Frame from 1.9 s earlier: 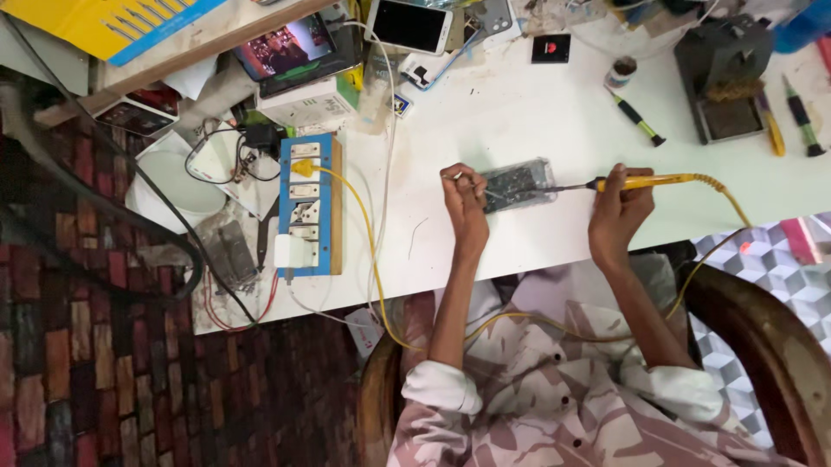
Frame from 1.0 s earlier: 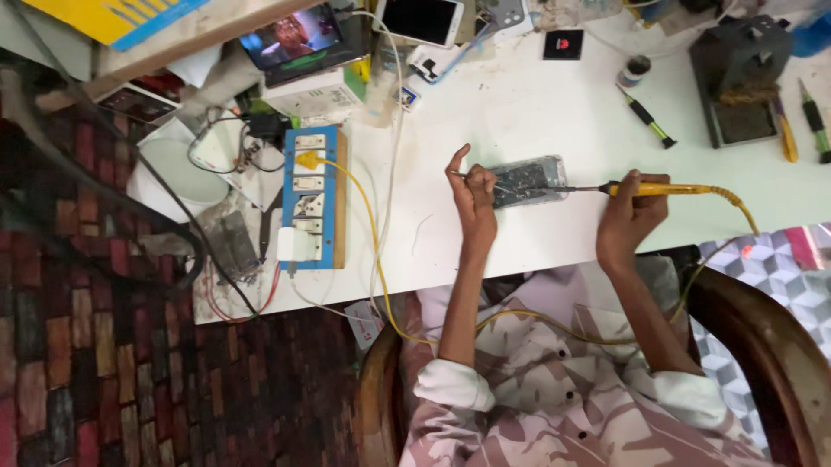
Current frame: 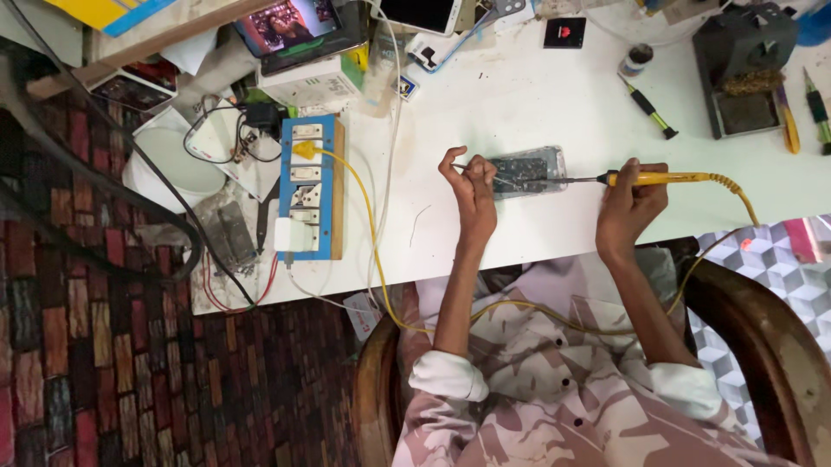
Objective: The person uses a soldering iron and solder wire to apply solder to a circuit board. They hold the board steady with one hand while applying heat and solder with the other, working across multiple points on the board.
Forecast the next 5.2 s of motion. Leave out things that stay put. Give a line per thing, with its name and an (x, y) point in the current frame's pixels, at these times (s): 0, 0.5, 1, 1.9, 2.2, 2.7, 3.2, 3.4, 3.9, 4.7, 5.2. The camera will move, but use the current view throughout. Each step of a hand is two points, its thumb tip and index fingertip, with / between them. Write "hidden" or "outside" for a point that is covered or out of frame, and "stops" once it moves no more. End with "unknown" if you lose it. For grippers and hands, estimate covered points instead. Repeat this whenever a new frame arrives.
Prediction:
yellow soldering iron: (634, 179) (639, 194) (651, 226) (667, 287) (682, 297) (680, 314) (704, 322) (711, 326) (721, 331) (712, 355) (705, 366)
thin silver solder wire: (488, 176) (483, 188) (483, 218) (498, 276) (503, 287) (506, 304) (537, 311) (543, 317) (558, 320) (528, 344) (523, 363)
left hand: (479, 159)/(468, 144) (473, 176)/(462, 162) (475, 207)/(462, 195) (483, 264)/(476, 260) (488, 275)/(481, 270) (491, 293)/(484, 290) (523, 304)/(514, 300) (531, 307)/(523, 303) (547, 309)/(540, 310) (514, 336)/(507, 327) (508, 352)/(498, 332)
right hand: (633, 154)/(627, 167) (642, 174)/(635, 186) (655, 207)/(643, 223) (672, 269)/(658, 285) (689, 280)/(673, 291) (681, 299)/(671, 307) (706, 308)/(694, 314) (712, 311)/(701, 318) (722, 316)/(709, 318) (716, 341)/(702, 346) (711, 354)/(699, 361)

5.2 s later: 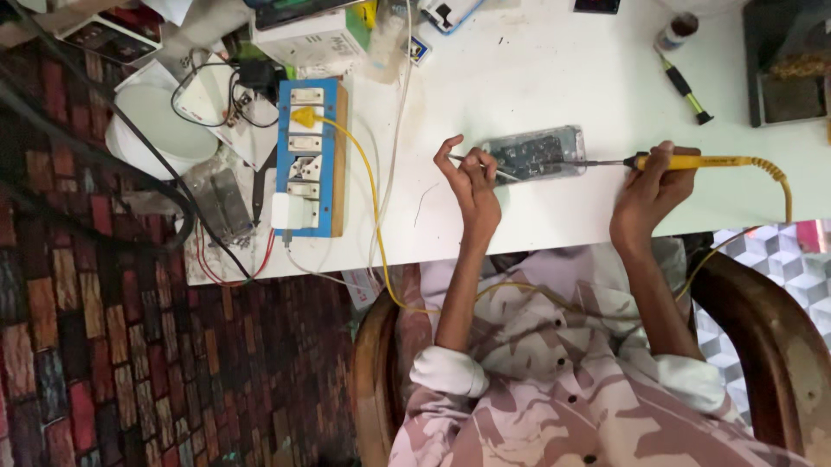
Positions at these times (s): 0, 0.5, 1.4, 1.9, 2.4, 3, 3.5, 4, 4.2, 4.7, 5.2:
yellow soldering iron: (663, 162) (651, 168) (651, 152) (656, 158) (654, 162) (652, 156) (655, 134) (649, 135) (651, 131) (655, 118) (656, 113)
thin silver solder wire: (487, 169) (480, 171) (489, 148) (496, 147) (494, 156) (490, 150) (493, 134) (494, 136) (495, 133) (494, 120) (493, 116)
left hand: (472, 155)/(464, 140) (465, 161)/(456, 140) (472, 131)/(473, 122) (483, 128)/(483, 122) (481, 140)/(481, 134) (477, 135)/(476, 131) (479, 120)/(477, 120) (479, 123)/(477, 122) (481, 118)/(477, 118) (478, 107)/(476, 109) (476, 102)/(474, 106)
right hand: (670, 146)/(659, 160) (652, 154)/(644, 163) (658, 131)/(646, 144) (660, 140)/(651, 150) (657, 146)/(647, 156) (657, 136)/(648, 151) (658, 113)/(645, 132) (653, 117)/(642, 130) (656, 112)/(644, 126) (658, 100)/(646, 116) (656, 94)/(646, 111)

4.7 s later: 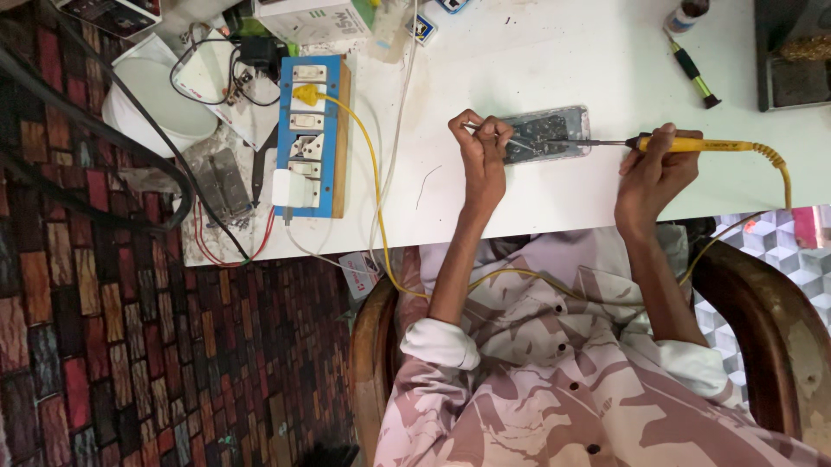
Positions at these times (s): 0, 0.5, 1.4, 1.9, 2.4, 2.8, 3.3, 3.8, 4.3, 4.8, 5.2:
yellow soldering iron: (665, 144) (665, 139) (674, 118) (697, 94) (735, 62) (737, 53) (726, 45) (731, 36) (743, 25) (759, 21) (761, 18)
thin silver solder wire: (501, 136) (501, 132) (512, 115) (532, 97) (560, 71) (559, 64) (548, 57) (550, 49) (560, 38) (569, 33) (572, 31)
left hand: (486, 122)/(484, 123) (484, 117)/(482, 121) (498, 101)/(492, 104) (516, 78)/(512, 84) (545, 52)/(540, 58) (544, 47)/(539, 53) (534, 42)/(528, 46) (538, 32)/(531, 41) (547, 22)/(540, 28) (554, 19)/(548, 25) (558, 18)/(551, 26)
right hand: (669, 126)/(655, 141) (667, 119)/(656, 136) (681, 96)/(671, 109) (703, 71)/(687, 87) (737, 42)/(727, 54) (736, 30)/(729, 53) (726, 23)/(713, 46) (733, 14)/(719, 38) (742, 3)/(733, 19) outside/(746, 17) outside/(747, 13)

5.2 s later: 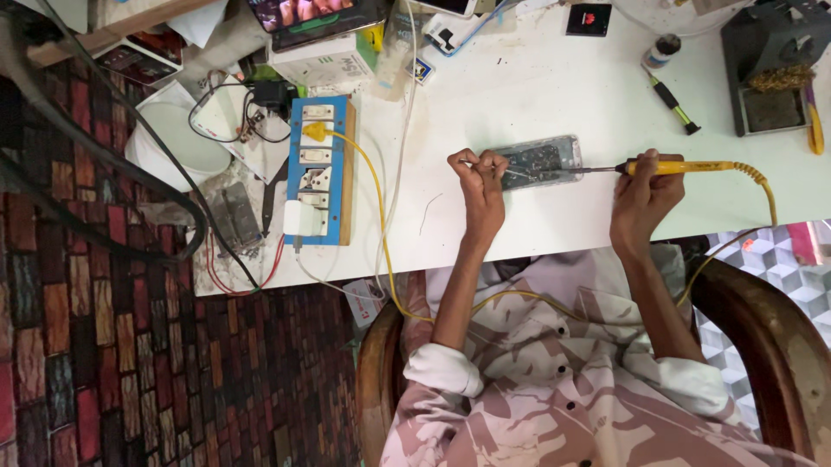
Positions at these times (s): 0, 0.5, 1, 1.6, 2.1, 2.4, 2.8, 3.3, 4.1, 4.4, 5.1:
yellow soldering iron: (653, 167) (667, 168) (684, 171) (698, 176) (710, 179) (702, 187) (695, 191) (679, 198) (672, 197) (670, 190) (676, 188)
thin silver solder wire: (497, 169) (514, 170) (524, 173) (536, 175) (546, 181) (544, 187) (539, 191) (522, 196) (516, 191) (516, 186) (529, 185)
left hand: (485, 157)/(480, 163) (500, 157)/(495, 163) (509, 160)/(504, 164) (522, 166)/(515, 170) (534, 171)/(529, 174) (533, 176)/(526, 181) (529, 180)/(521, 185) (510, 185)/(504, 189) (505, 179)/(498, 183) (502, 175)/(498, 178) (515, 173)/(509, 177)
right hand: (652, 151)/(643, 161) (663, 151)/(655, 162) (681, 150)/(668, 165) (693, 162)/(684, 176) (712, 162)/(698, 176) (704, 170)/(692, 184) (693, 174)/(683, 186) (678, 184)/(665, 199) (674, 182)/(663, 191) (670, 176)/(659, 185) (676, 172)/(665, 182)

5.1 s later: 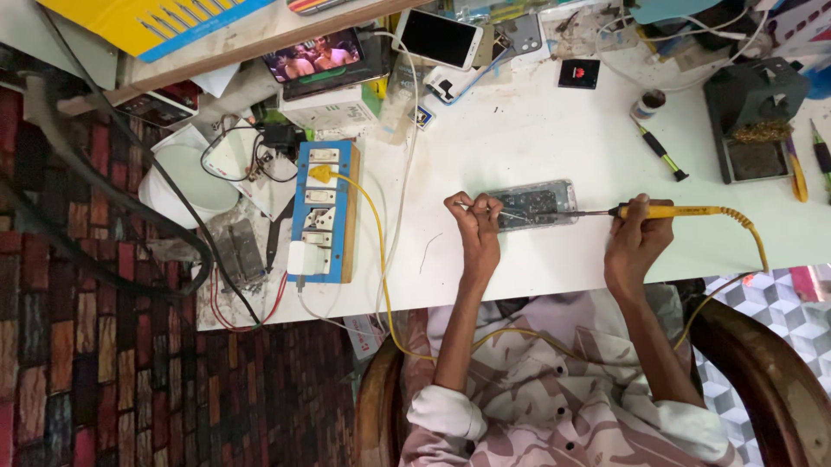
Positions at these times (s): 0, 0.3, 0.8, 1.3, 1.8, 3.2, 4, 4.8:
yellow soldering iron: (644, 211) (647, 212) (655, 206) (658, 203) (660, 198) (673, 172) (678, 163) (677, 145)
thin silver solder wire: (495, 211) (497, 210) (503, 205) (505, 202) (507, 197) (521, 177) (527, 167) (526, 154)
left hand: (480, 199)/(474, 203) (483, 198)/(477, 202) (489, 193)/(483, 198) (490, 191)/(485, 196) (494, 186)/(488, 192) (510, 165)/(502, 172) (512, 157)/(508, 162) (518, 143)/(507, 134)
right hand: (643, 195)/(634, 205) (646, 197)/(637, 205) (654, 191)/(646, 200) (657, 186)/(647, 200) (657, 184)/(651, 195) (671, 153)/(662, 165) (677, 144)/(670, 159) (675, 122)/(667, 137)

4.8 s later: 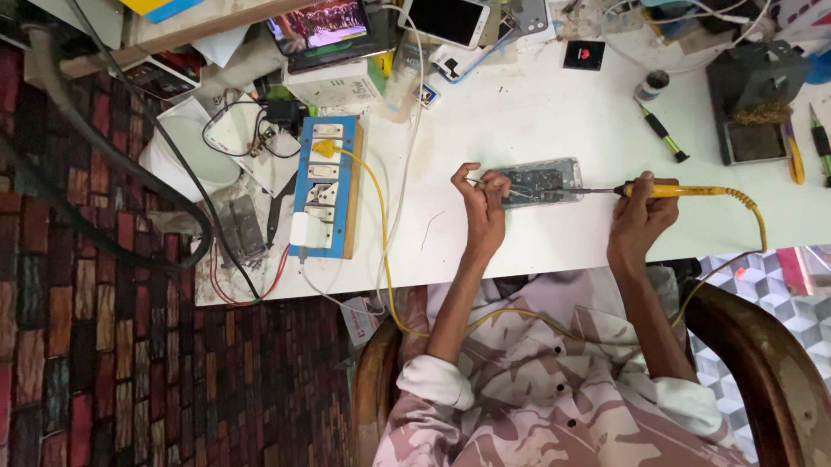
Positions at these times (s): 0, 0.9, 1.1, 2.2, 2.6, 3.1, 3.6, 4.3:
yellow soldering iron: (651, 191) (662, 161) (660, 161) (653, 150) (651, 149) (651, 144) (657, 137) (652, 134)
thin silver solder wire: (501, 188) (511, 162) (511, 160) (504, 152) (502, 151) (504, 148) (507, 141) (501, 137)
left hand: (494, 176)/(483, 166) (504, 152)/(492, 145) (503, 152)/(491, 147) (498, 144)/(484, 142) (497, 141)/(484, 140) (496, 138)/(484, 137) (498, 132)/(487, 133) (494, 127)/(483, 128)
right hand: (650, 168)/(642, 181) (661, 141)/(652, 154) (660, 140)/(652, 152) (653, 131)/(644, 143) (651, 129)/(643, 140) (652, 124)/(643, 141) (656, 117)/(648, 134) (651, 116)/(643, 131)

